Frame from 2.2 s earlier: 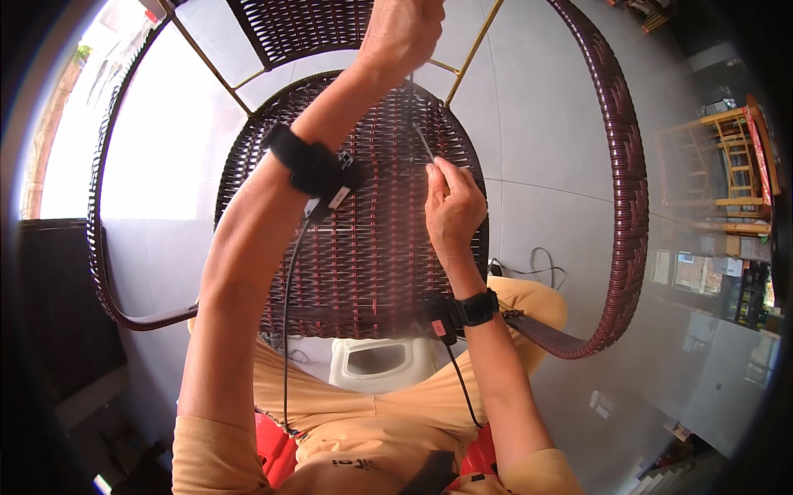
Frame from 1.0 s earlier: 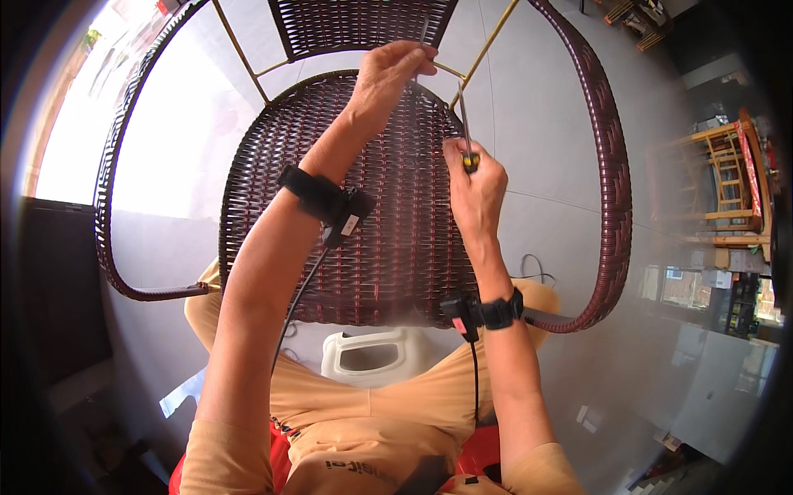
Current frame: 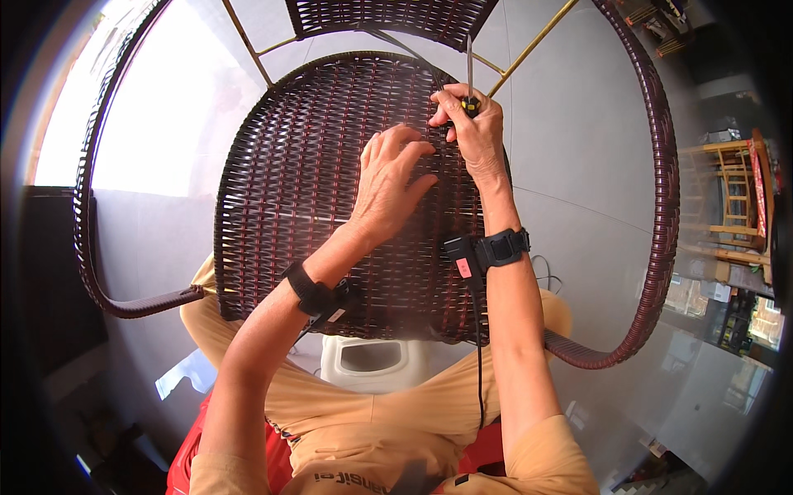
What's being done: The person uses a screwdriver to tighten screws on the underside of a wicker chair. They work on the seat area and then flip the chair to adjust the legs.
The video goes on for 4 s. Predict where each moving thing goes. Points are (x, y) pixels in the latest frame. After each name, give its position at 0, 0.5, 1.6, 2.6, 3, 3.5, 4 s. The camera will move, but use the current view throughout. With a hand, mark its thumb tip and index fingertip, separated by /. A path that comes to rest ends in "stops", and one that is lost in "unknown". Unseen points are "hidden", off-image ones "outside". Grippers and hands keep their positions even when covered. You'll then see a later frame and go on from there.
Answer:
yellow and black screwdriver: (470, 97) (464, 88) (483, 88) (477, 85) (488, 100) (535, 89) (522, 178)
long dark wicker strip: (431, 68) (430, 67) (458, 68) (457, 64) (460, 74) (503, 60) (496, 129)
left hand: (428, 177)/(430, 145) (421, 184)/(439, 162) (414, 176)/(431, 168) (415, 177)/(430, 167) unknown
right hand: (439, 93)/(434, 98) (443, 83)/(437, 91) (462, 77)/(460, 81) (461, 73)/(461, 79) (467, 83)/(467, 87) (505, 71)/(496, 74) (486, 162)/(472, 161)

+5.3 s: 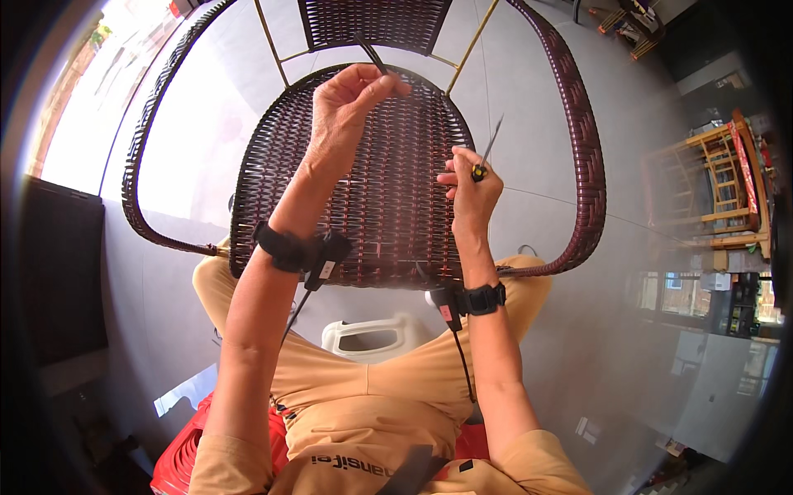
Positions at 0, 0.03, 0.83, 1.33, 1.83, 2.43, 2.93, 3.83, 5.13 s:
yellow and black screwdriver: (482, 165) (480, 158) (442, 131) (445, 169) (478, 144) (427, 277) (411, 321) (402, 412) (449, 129)
long dark wicker strip: (382, 68) (381, 66) (403, 78) (420, 122) (434, 131) (437, 138) (421, 123) (418, 127) (419, 113)
left hand: (391, 81)/(398, 83) (391, 77)/(398, 79) (392, 47)/(404, 49) (413, 116)/(413, 121) (410, 117)/(410, 123) (409, 111)/(410, 118) (401, 106)/(402, 113) (418, 80)/(419, 83) (412, 101)/(414, 107)
right hand: (460, 156)/(453, 150) (457, 149)/(450, 143) (411, 136)/(412, 133) (421, 165)/(425, 158) (457, 145)/(463, 149) (421, 278)/(431, 278) (417, 318)/(416, 315) (413, 405)/(409, 399) (450, 133)/(451, 123)

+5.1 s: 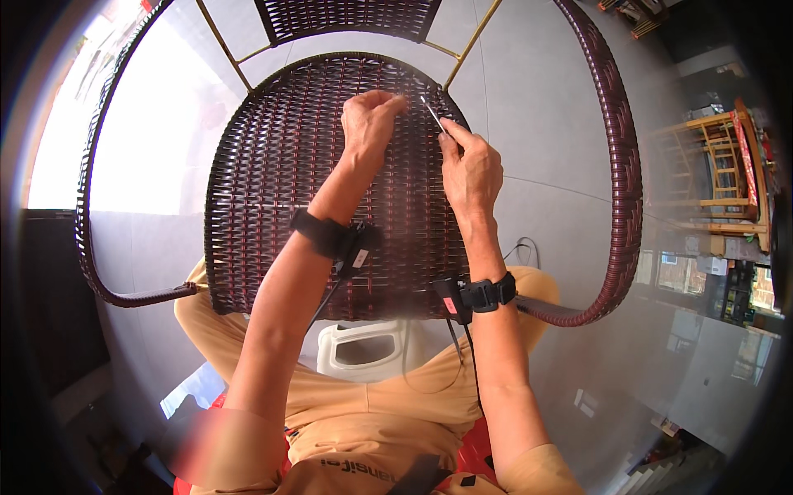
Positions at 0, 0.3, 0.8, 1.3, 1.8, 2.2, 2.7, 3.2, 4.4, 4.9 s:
yellow and black screwdriver: (445, 131) (437, 133) (433, 131) (430, 135) (429, 134) stops
long dark wicker strip: (408, 111) (406, 118) (405, 123) (406, 121) (406, 117) (401, 117) (400, 115) (400, 114) (402, 130) (401, 125)
left hand: (399, 97)/(402, 105) (400, 112)/(402, 119) (398, 115)/(398, 126) (402, 118)/(399, 123) (395, 108)/(392, 119) (394, 107)/(389, 117) (394, 102)/(388, 113) (393, 103)/(394, 110) (403, 107)/(400, 114) (395, 111)/(392, 119)
right hand: (446, 137)/(447, 123) (439, 138)/(439, 125) (437, 141)/(436, 127) (434, 148)/(435, 129) (433, 145)/(434, 130) (433, 148)/(430, 132) (435, 151)/(429, 132) (432, 151)/(427, 131) (433, 148)/(428, 134) (428, 154)/(428, 132)

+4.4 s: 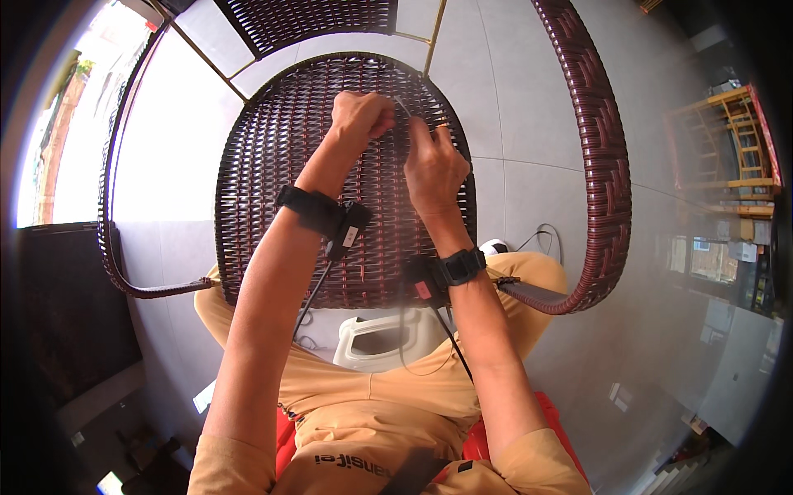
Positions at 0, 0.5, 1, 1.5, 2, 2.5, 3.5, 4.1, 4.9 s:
yellow and black screwdriver: (413, 120) (412, 120) (413, 122) (425, 132) (424, 113) (420, 106) (417, 116) stops
right hand: (423, 135)/(415, 122) (420, 142)/(416, 120) (419, 132)/(416, 122) (429, 141)/(429, 130) (428, 114)/(430, 114) (428, 111)/(428, 115) (423, 126)/(420, 113) stops

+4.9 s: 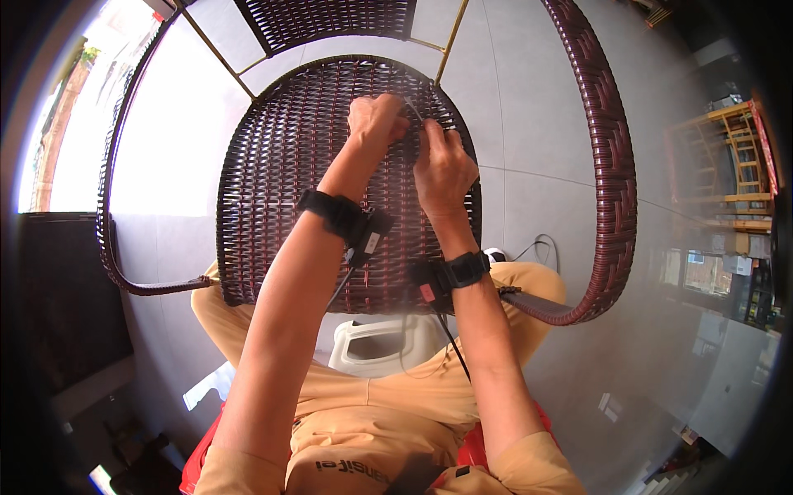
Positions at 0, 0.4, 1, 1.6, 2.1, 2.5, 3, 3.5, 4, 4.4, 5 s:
yellow and black screwdriver: (424, 123) (425, 124) (426, 125) (425, 125) (427, 127) (443, 129) (432, 113) (433, 120) stops
long dark wicker strip: (406, 116) (408, 119) (410, 121) (411, 119) (410, 119) (411, 115) (408, 112) (411, 110) (403, 105) stops
left hand: (401, 101)/(400, 112) (400, 109)/(404, 116) (398, 110)/(399, 112) (404, 109)/(404, 114) (397, 113)/(395, 113) (401, 113)/(400, 113) (404, 113)/(403, 114) (405, 113)/(405, 114) (401, 104)/(400, 104) (397, 110)/(405, 92) (397, 120)/(402, 94)
right hand: (430, 134)/(428, 123) (429, 134)/(429, 122) (429, 134)/(429, 122) (429, 134)/(428, 123) (429, 134)/(429, 125) (444, 131)/(446, 131) (434, 115)/(438, 116) (432, 122)/(438, 125) (429, 125)/(433, 120) stops

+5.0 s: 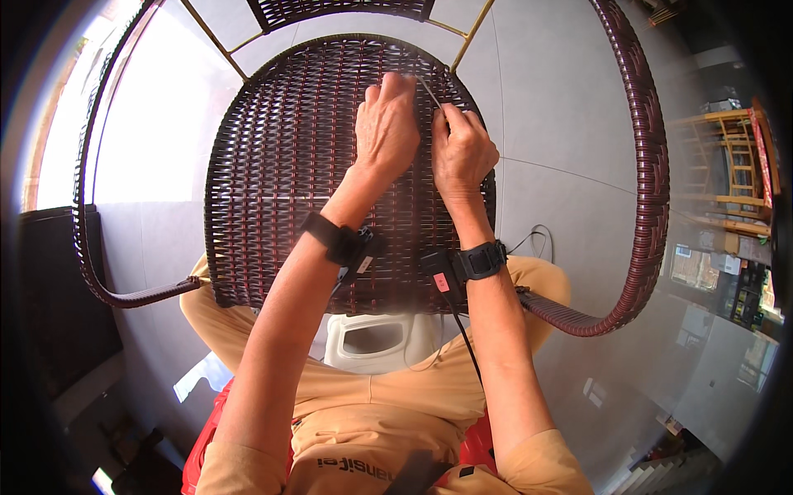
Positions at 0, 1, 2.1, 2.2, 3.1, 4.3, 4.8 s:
yellow and black screwdriver: (441, 109) (440, 109) (442, 110) (441, 111) (438, 110) (438, 113) (454, 118)
long dark wicker strip: (413, 83) (414, 92) (417, 89) (417, 89) (405, 64) (409, 64) (405, 56)
left hand: (405, 106)/(412, 78) (413, 98)/(404, 99) (414, 91)/(403, 95) (415, 91)/(404, 95) (399, 70)/(399, 63) (403, 65)/(398, 65) (401, 47)/(394, 44)

